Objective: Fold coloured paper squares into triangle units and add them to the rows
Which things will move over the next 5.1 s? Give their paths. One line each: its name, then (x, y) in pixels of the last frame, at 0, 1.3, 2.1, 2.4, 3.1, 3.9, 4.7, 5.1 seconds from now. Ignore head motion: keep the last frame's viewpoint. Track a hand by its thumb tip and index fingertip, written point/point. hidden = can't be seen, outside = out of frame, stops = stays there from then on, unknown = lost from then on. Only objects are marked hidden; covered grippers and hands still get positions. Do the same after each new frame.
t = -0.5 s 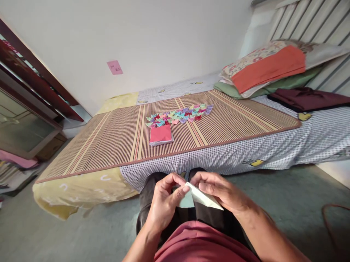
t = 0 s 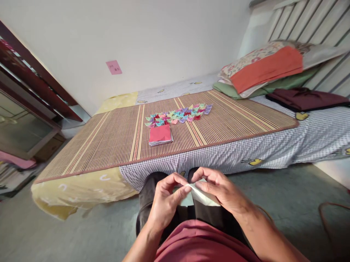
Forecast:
pale green paper square: (197, 195) (195, 196) (195, 196) (186, 187) (186, 190) (186, 183) (186, 180) (186, 180)
left hand: (191, 187)/(188, 190) (195, 188)/(193, 190) (191, 184)/(188, 188) (182, 176)/(178, 181) (181, 176)/(178, 184) (186, 182)/(186, 184) (188, 181)/(189, 183) (190, 182)/(192, 182)
right hand: (195, 182)/(194, 183) (192, 187)/(194, 189) (193, 186)/(191, 187) (191, 180)/(189, 183) (190, 181)/(192, 187) (200, 190)/(191, 194) (196, 176)/(198, 183) (196, 175)/(198, 183)

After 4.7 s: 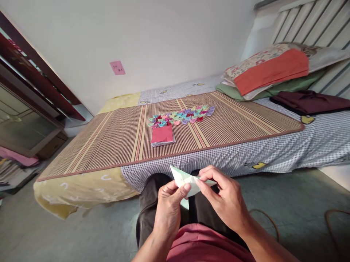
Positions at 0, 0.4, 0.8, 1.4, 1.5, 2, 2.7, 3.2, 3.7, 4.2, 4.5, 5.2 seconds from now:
pale green paper square: (189, 183) (190, 183) (190, 184) (192, 186) (192, 186) (194, 182) (192, 189) (195, 181) (200, 190) (202, 191) (194, 181) (197, 184)
left hand: (192, 184)/(192, 186) (194, 185)/(195, 185) (194, 184)/(196, 183) (196, 185)/(199, 184) (199, 186)/(201, 186) (203, 193)/(198, 200) (190, 183)/(192, 185) (197, 186)/(201, 191) (184, 180)/(191, 180) (197, 187)/(192, 195) (194, 183)/(189, 189) (201, 190)/(201, 197)
right hand: (200, 179)/(202, 187) (200, 177)/(202, 186) (198, 178)/(202, 186) (195, 179)/(198, 185) (195, 179)/(199, 188) (197, 175)/(201, 185) (197, 184)/(200, 191) (200, 176)/(204, 184) (204, 179)/(204, 186) (208, 177)/(203, 183) (204, 182)/(204, 183) (206, 177)/(207, 183)

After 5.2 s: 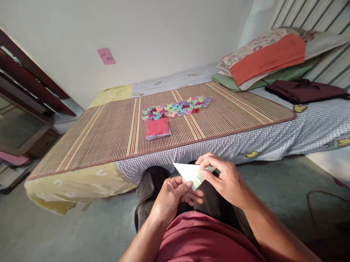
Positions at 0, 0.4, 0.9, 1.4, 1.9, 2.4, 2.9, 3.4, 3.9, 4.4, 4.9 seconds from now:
pale green paper square: (192, 175) (191, 176) (191, 174) (192, 175) (193, 175) (194, 176) (197, 181) (196, 178) (185, 173) (180, 167) (181, 169)
left hand: (196, 180)/(196, 187) (198, 185)/(196, 190) (198, 183)/(198, 188) (202, 182)/(200, 187) (202, 182)/(201, 190) (201, 185)/(200, 192) (202, 192)/(201, 203) (196, 177)/(201, 192) (190, 173)/(187, 176) (184, 168)/(182, 174) (185, 170)/(183, 175)
right hand: (201, 168)/(202, 173) (201, 167)/(202, 173) (201, 168)/(202, 174) (200, 169)/(203, 174) (201, 168)/(204, 174) (198, 170)/(198, 171) (195, 175)/(202, 180) (196, 170)/(201, 177) (195, 162)/(196, 170) (183, 181)/(186, 188) (188, 180)/(193, 189)

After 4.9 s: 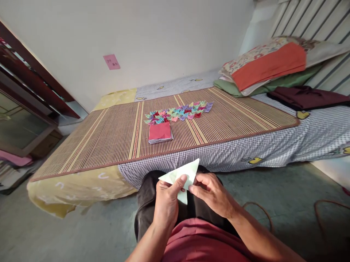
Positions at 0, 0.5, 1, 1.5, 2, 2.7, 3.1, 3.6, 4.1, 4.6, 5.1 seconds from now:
pale green paper square: (183, 175) (189, 183) (189, 182) (189, 182) (190, 187) (187, 186) (182, 177) (181, 166) (185, 161) (186, 155) (186, 155)
left hand: (188, 175)/(185, 181) (191, 183)/(188, 189) (191, 181)/(188, 189) (190, 182)/(191, 187) (192, 185)/(194, 185) (192, 186)/(188, 168) (188, 175)/(186, 162) (183, 165)/(185, 156) (183, 162)/(189, 150) (184, 154)/(175, 138) (179, 151)/(176, 143)
right hand: (190, 186)/(196, 195) (194, 178)/(205, 188) (207, 169)/(206, 181) (205, 174)/(201, 179) (202, 183)/(199, 190) (195, 181)/(191, 179) (192, 172)/(186, 176) (195, 157)/(187, 159) (197, 149)/(194, 152) (193, 148)/(195, 154) (191, 145)/(190, 155)

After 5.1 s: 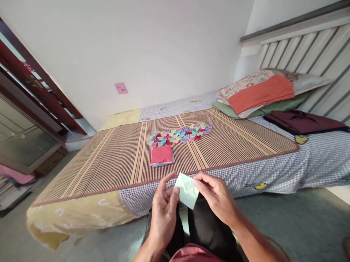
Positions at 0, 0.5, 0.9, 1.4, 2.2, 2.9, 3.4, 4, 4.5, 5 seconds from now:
pale green paper square: (187, 190) (181, 187) (183, 189) (181, 191) (182, 196) (178, 192) (180, 195) (180, 194) (180, 194) (185, 197)
left hand: (180, 186)/(178, 175) (179, 184)/(175, 191) (180, 185)/(176, 195) (182, 186)/(176, 194) (185, 189)/(181, 191) (181, 183)/(177, 187) (179, 184)/(177, 192) (178, 184)/(177, 191) (178, 184)/(178, 192) (181, 186)/(180, 193)
right hand: (192, 180)/(192, 189) (190, 183)/(189, 178) (194, 181)/(195, 184) (191, 185)/(195, 191) (190, 192)/(197, 195) (189, 189)/(190, 194) (190, 188)/(190, 187) (192, 185)/(188, 183) (191, 187)/(186, 186) (192, 185)/(196, 193)

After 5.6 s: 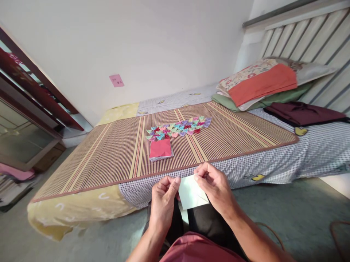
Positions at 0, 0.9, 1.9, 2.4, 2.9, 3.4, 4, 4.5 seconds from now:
pale green paper square: (191, 191) (184, 184) (183, 183) (183, 183) (179, 181) stops
left hand: (180, 178)/(178, 189) (178, 182)/(180, 178) (179, 183)/(178, 183) (179, 184)/(178, 183) (175, 181)/(174, 177) stops
right hand: (194, 176)/(199, 180) (190, 182)/(188, 175) (193, 176)/(190, 176) (189, 179)/(189, 180) (184, 188)/(186, 185) (182, 192)/(186, 194) (182, 194)/(187, 195) (187, 188)/(188, 192)

